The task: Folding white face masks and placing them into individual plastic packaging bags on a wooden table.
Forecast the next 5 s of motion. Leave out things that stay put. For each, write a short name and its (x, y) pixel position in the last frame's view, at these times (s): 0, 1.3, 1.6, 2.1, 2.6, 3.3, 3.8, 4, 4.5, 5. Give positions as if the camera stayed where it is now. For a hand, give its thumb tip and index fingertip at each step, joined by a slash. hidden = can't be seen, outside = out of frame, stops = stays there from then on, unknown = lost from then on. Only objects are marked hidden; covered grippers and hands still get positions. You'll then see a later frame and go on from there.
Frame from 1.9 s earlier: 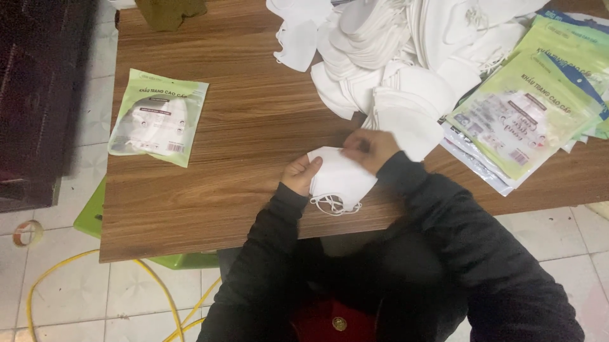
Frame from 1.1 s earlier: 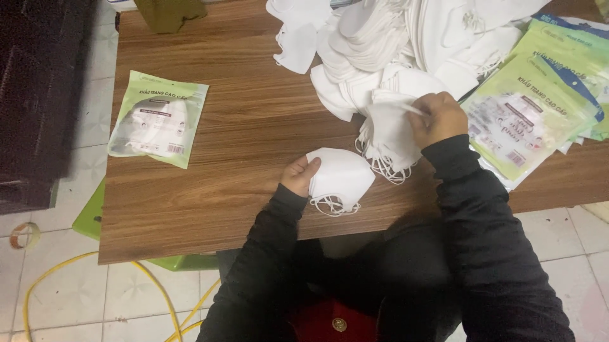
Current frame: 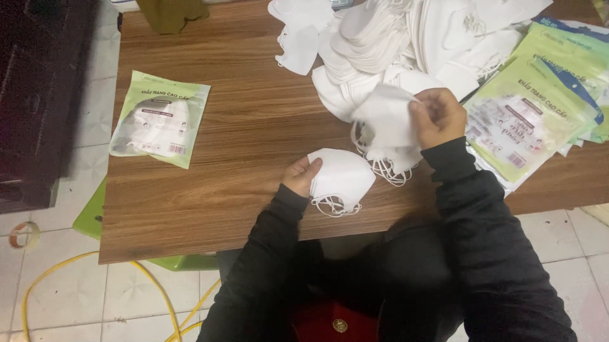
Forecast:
white folded face mask: hidden (395, 126) (395, 126) (398, 126) (398, 125) (399, 113) (352, 172) (348, 176) hidden hidden
right hand: (415, 100)/(417, 96) (394, 111)/(398, 101) (413, 113)/(427, 98) (410, 114)/(419, 109) (413, 111)/(420, 97) (420, 96)/(426, 95) (354, 154)/(356, 147) (349, 161)/(352, 154) (368, 134)/(370, 130) (402, 136)/(407, 126)

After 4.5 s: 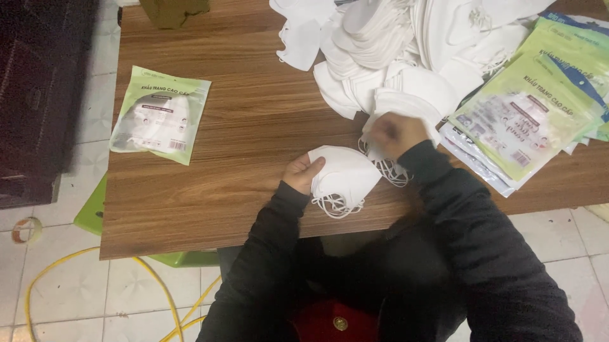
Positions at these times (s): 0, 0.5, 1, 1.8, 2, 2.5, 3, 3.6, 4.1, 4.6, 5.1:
white folded face mask: (406, 112) (399, 124) (393, 111) (347, 175) (345, 175) hidden hidden hidden hidden hidden hidden
white folded face mask: hidden hidden hidden (405, 122) (405, 122) (405, 122) (399, 125) (399, 124) (355, 172) (347, 173) hidden
right hand: (371, 130)/(373, 126) (405, 132)/(410, 123) (404, 109)/(420, 96) (346, 163)/(350, 152) (343, 163)/(348, 154) (407, 134)/(410, 118) (410, 132)/(414, 115) (410, 114)/(414, 110) (352, 156)/(355, 149) (344, 159)/(349, 151) (370, 165)/(373, 152)

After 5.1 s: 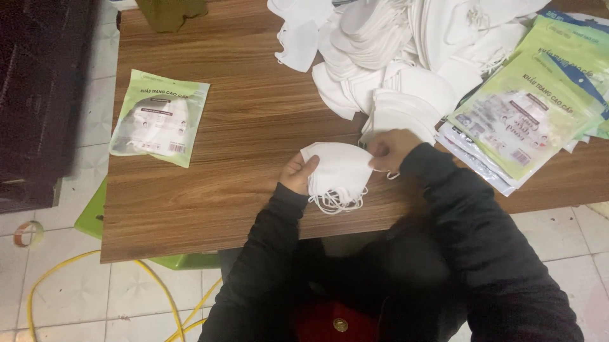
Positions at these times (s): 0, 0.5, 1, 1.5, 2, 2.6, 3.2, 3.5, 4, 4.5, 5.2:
white folded face mask: (403, 116) (395, 124) (396, 112) (348, 172) (344, 174) hidden hidden hidden hidden hidden hidden
white folded face mask: hidden hidden hidden (399, 120) (399, 120) (399, 120) (395, 124) (395, 125) (365, 156) (349, 173) hidden
white folded face mask: hidden hidden hidden hidden hidden hidden hidden hidden (403, 109) (403, 109) (397, 121)
left hand: (318, 155)/(321, 149) (321, 157)/(323, 152) (322, 157)/(323, 152) (323, 155)/(325, 150) (332, 163)/(328, 151) (328, 168)/(327, 151) (329, 168)/(329, 155) (329, 168)/(329, 155) (319, 156)/(325, 150) stops
right hand: (369, 166)/(371, 152) (405, 135)/(406, 117) (413, 101)/(420, 97) (344, 162)/(349, 154) (342, 163)/(348, 156) (409, 133)/(408, 114) (409, 130)/(410, 117) (410, 127)/(408, 122) (366, 138)/(369, 130) (355, 145)/(356, 137) (406, 107)/(414, 101)

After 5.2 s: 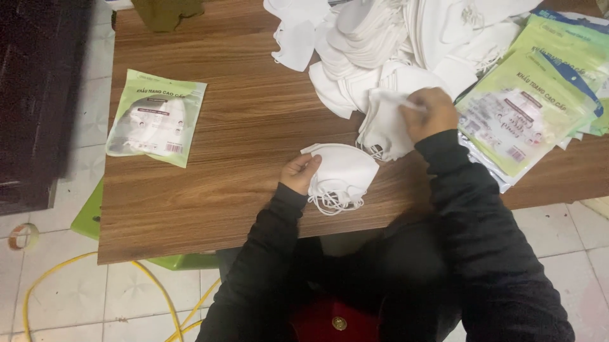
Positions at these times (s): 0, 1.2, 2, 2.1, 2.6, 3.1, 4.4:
white folded face mask: (393, 119) (344, 173) hidden hidden hidden hidden hidden
white folded face mask: hidden (399, 117) (389, 121) (389, 123) (364, 147) (343, 169) hidden
right hand: (403, 105)/(409, 99) (341, 152)/(343, 147) (402, 122)/(408, 103) (403, 120)/(407, 109) (363, 125)/(369, 115) (341, 153)/(346, 148) (398, 115)/(402, 108)

